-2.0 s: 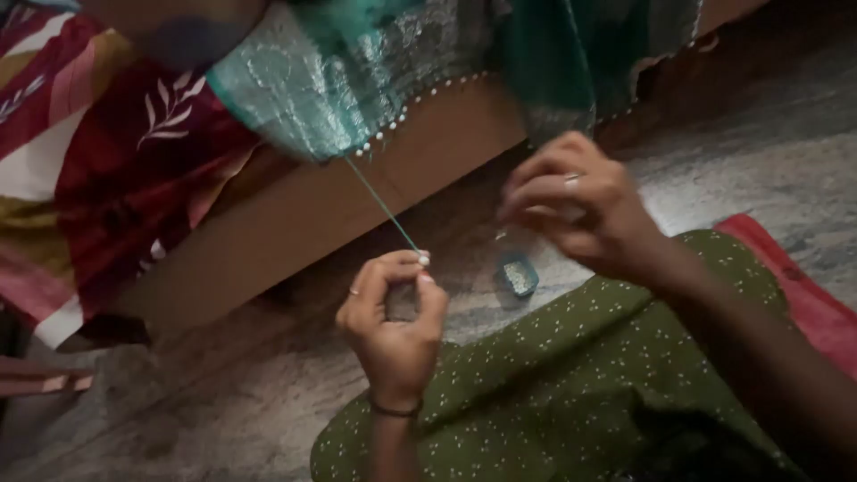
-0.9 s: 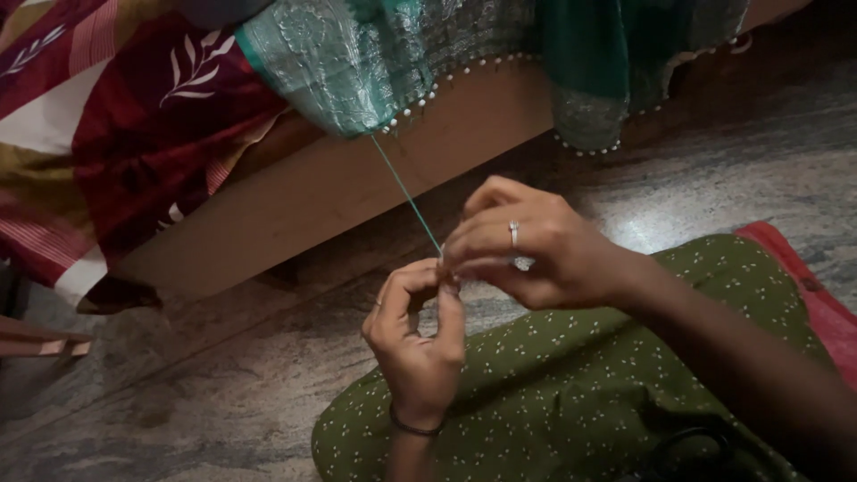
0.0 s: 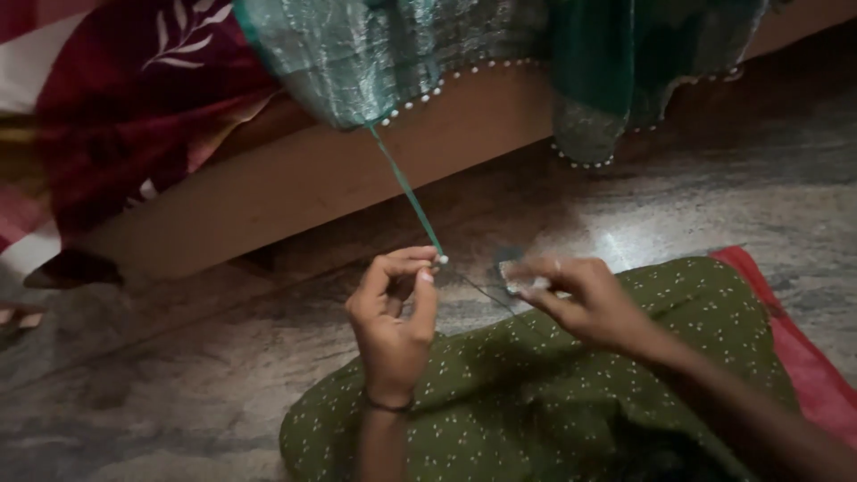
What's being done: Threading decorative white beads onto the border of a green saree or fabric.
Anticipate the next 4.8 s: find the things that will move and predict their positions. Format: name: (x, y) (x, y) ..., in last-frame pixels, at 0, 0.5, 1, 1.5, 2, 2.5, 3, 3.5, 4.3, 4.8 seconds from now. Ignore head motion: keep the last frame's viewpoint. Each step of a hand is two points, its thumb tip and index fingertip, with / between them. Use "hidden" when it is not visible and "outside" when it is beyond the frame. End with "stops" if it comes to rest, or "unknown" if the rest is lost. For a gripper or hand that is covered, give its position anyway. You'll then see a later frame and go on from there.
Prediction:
green saree with silver border: (502, 47) (502, 47) (502, 47) (502, 47) (502, 47) (502, 47) outside outside outside outside
needle with green thread: (498, 295) (510, 323) (521, 338) (517, 347) (497, 302) (409, 171) (386, 139) (400, 135) (403, 140) (393, 170)
white bead: (443, 260) (421, 184) (397, 137) (398, 138) (386, 145) (391, 140) stops
left hand: (426, 272)/(424, 265) (421, 227)/(425, 221) (397, 157)/(404, 152) (403, 163)/(409, 159) (403, 174)/(409, 171) (395, 184)/(399, 186) (361, 115)/(382, 129) (392, 136)/(387, 125) (394, 143)/(397, 141) (387, 178)/(385, 180)
right hand: (523, 291)/(508, 276) (546, 342)/(521, 334) (553, 372)/(554, 368) (545, 383)/(553, 380) (519, 324)/(522, 326) (418, 164)/(413, 159) (422, 169)/(403, 156) (410, 122)/(407, 126) (411, 144)/(408, 138) (423, 156)/(420, 163)

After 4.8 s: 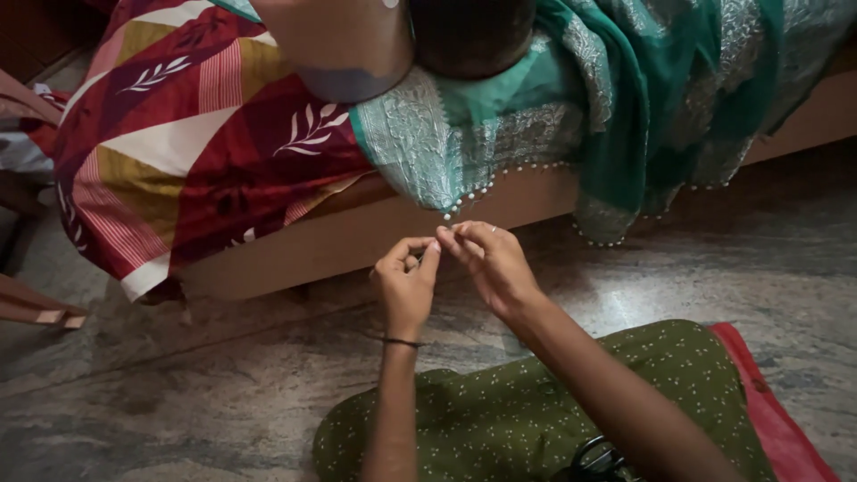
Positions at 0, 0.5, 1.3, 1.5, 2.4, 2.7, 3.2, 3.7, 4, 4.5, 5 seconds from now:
black-handled scissors: (589, 466) (589, 466) (589, 466) (589, 466) (589, 466) (589, 466) (589, 466) (589, 466) outside (567, 481) (559, 279)
needle with green thread: (439, 237) (441, 229) (454, 213) (459, 221) (454, 234) (439, 240) (457, 239) (448, 263) (591, 402) (588, 411) (583, 409)
left hand: (434, 243)/(431, 244) (424, 230)/(432, 239) (445, 221)/(450, 216) (453, 224)/(451, 215) (438, 246)/(426, 226) (429, 245)/(428, 246) (454, 245)/(458, 248) (438, 232)/(428, 219) (433, 223)/(435, 217) (432, 230)/(435, 229) (432, 238)/(435, 234)
right hand: (466, 228)/(462, 234) (467, 231)/(463, 227) (466, 223)/(461, 210) (468, 213)/(462, 211) (460, 240)/(463, 234) (470, 226)/(467, 233) (469, 217)/(464, 220) (482, 258)/(480, 254) (604, 463)/(611, 456) (624, 473)/(632, 465) (587, 327)/(599, 323)

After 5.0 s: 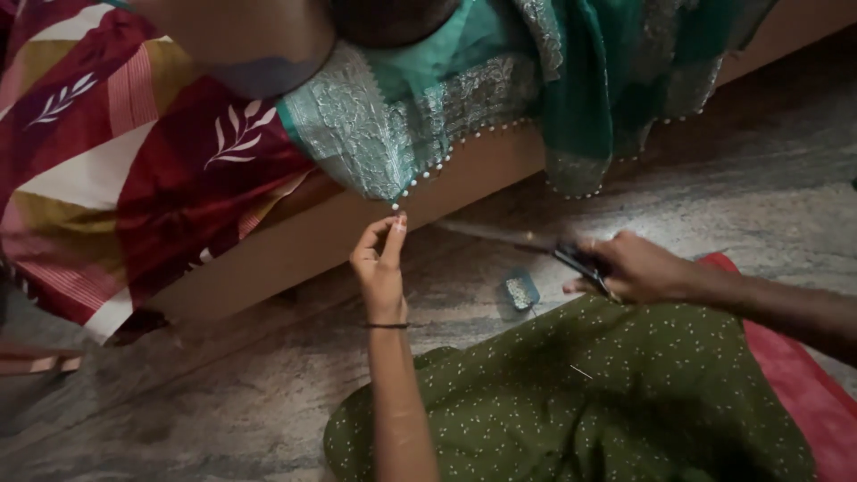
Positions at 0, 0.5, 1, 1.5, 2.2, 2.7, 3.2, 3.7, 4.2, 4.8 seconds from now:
black-handled scissors: (536, 245) (511, 229) (511, 231) (598, 411) (629, 438) stops
needle with green thread: (581, 372) (586, 374) (586, 383) (589, 375) (590, 355) (586, 357) (583, 350) (548, 302) (490, 269) (475, 267)
white bead: hidden hidden hidden hidden hidden hidden hidden (511, 268) (480, 267) (467, 266)
left hand: (399, 225)/(401, 220) (396, 231)/(399, 229) (401, 230)/(401, 231) (393, 242)/(394, 243) (435, 315)/(429, 307) (520, 287)/(525, 283) (513, 285)/(515, 284) (507, 273)/(508, 265) (479, 276)/(482, 264) (469, 273)/(469, 267)
right hand: (575, 287)/(588, 280) (557, 272)/(572, 250) (557, 267)/(591, 246) (654, 426)/(651, 403) (619, 381)/(609, 375) (617, 378)/(619, 373) (613, 368)/(613, 368) (561, 310)/(554, 307) (510, 272)/(500, 266) (483, 274)/(475, 266)

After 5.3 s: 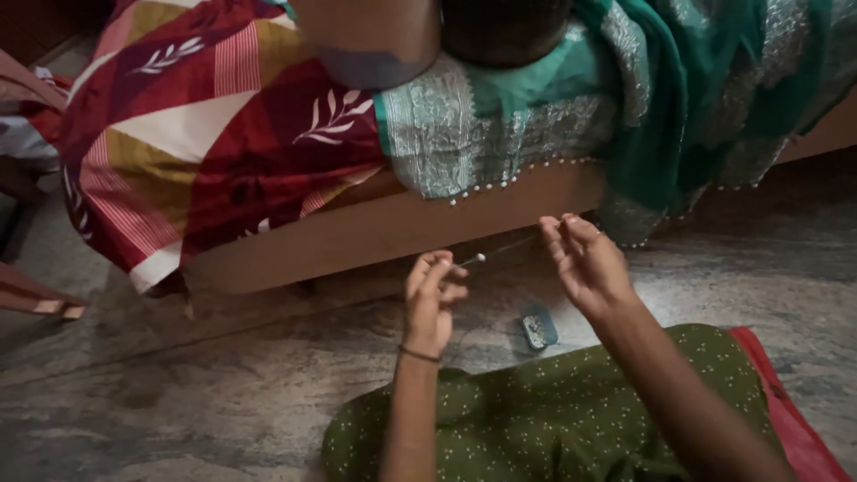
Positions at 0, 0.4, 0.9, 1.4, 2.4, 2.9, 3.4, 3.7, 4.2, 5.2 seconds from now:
green saree with silver border: (609, 91) (611, 98) (620, 95) (622, 101) (626, 101) (628, 99) (625, 100) (625, 100) (626, 102) (626, 107)
needle with green thread: (538, 232) (476, 251) (441, 240) stops
white bead: (479, 257) (440, 263) hidden hidden (415, 274) (432, 278) (422, 281) (424, 285) (429, 283) (437, 285)
left hand: (450, 261)/(451, 259) (432, 232)/(430, 239) (426, 232)/(435, 237) (428, 233)/(437, 236) (394, 232)/(404, 229) (397, 241)/(409, 235) (419, 233)/(422, 231) (420, 235)/(422, 242) (427, 231)/(429, 230) (430, 235)/(433, 239)
right hand: (569, 221)/(563, 219) (487, 256)/(482, 244) (447, 243)/(448, 236) (448, 244)/(449, 237) (451, 240)/(453, 236) (449, 245)/(450, 239) stops

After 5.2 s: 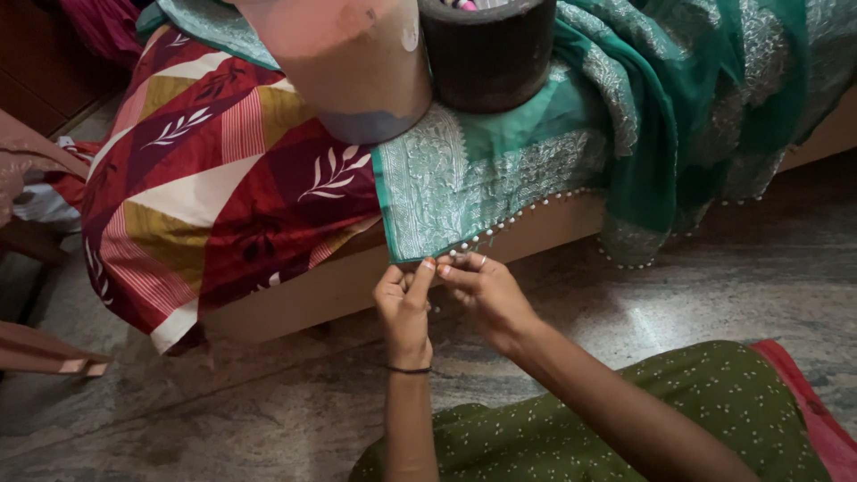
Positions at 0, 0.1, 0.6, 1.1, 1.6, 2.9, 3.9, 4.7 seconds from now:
green saree with silver border: (600, 118) (598, 116) (597, 110) (575, 112) stops
needle with green thread: (438, 264) (437, 264) (427, 251) (530, 349) (637, 358) (805, 395) (479, 310) (457, 322)
white bead: (437, 309) (438, 303) (444, 274) (449, 249) (454, 246) (457, 235) (465, 328) (458, 336)
left hand: (426, 262)/(428, 265) (426, 264)/(428, 269) (428, 264)/(429, 266) (463, 285)/(473, 270) (456, 262)/(466, 250) (453, 249)/(454, 244) (467, 338)/(462, 337) (461, 348)/(451, 347)
right hand: (443, 271)/(442, 267) (448, 265)/(449, 258) (436, 251)/(439, 226) (538, 350)/(534, 356) (641, 357)/(641, 354) (787, 395)/(816, 398) (499, 307)/(487, 301) (472, 321)/(462, 319)

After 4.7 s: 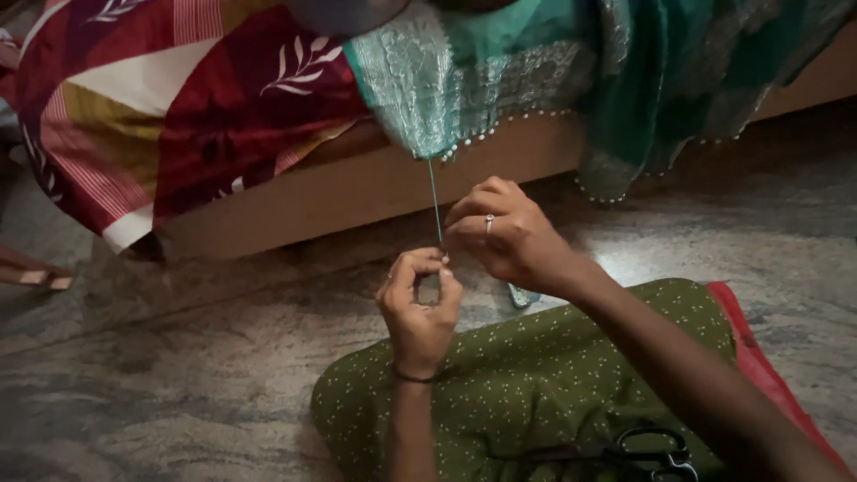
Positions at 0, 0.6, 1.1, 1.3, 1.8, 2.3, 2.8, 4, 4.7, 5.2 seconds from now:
green saree with silver border: (576, 60) (576, 60) (576, 60) (576, 60) (576, 60) (576, 60) (576, 60) (576, 60) (589, 31) (593, 32)
needle with green thread: (445, 245) (450, 264) (547, 335) (542, 342) (455, 255) (490, 319) (477, 320) (444, 183) (440, 163) (444, 166)
white bead: (445, 260) (441, 253) (441, 244) (440, 244) (449, 240) (430, 184) (424, 178) (433, 173) hidden hidden
left hand: (446, 272)/(436, 270) (435, 259)/(435, 257) (426, 247)/(426, 248) (425, 250)/(425, 250) (436, 254)/(436, 252) (432, 213)/(435, 214) (421, 194)/(429, 191) (430, 176)/(437, 191) (431, 159)/(432, 164) (434, 169)/(433, 160)
right hand: (461, 244)/(450, 241) (464, 291)/(463, 281) (571, 357)/(572, 358) (557, 366)/(565, 365) (471, 266)/(457, 240) (512, 336)/(494, 328) (489, 327)/(485, 330) (462, 195)/(448, 180) (449, 176)/(448, 169) (452, 158)/(444, 159)

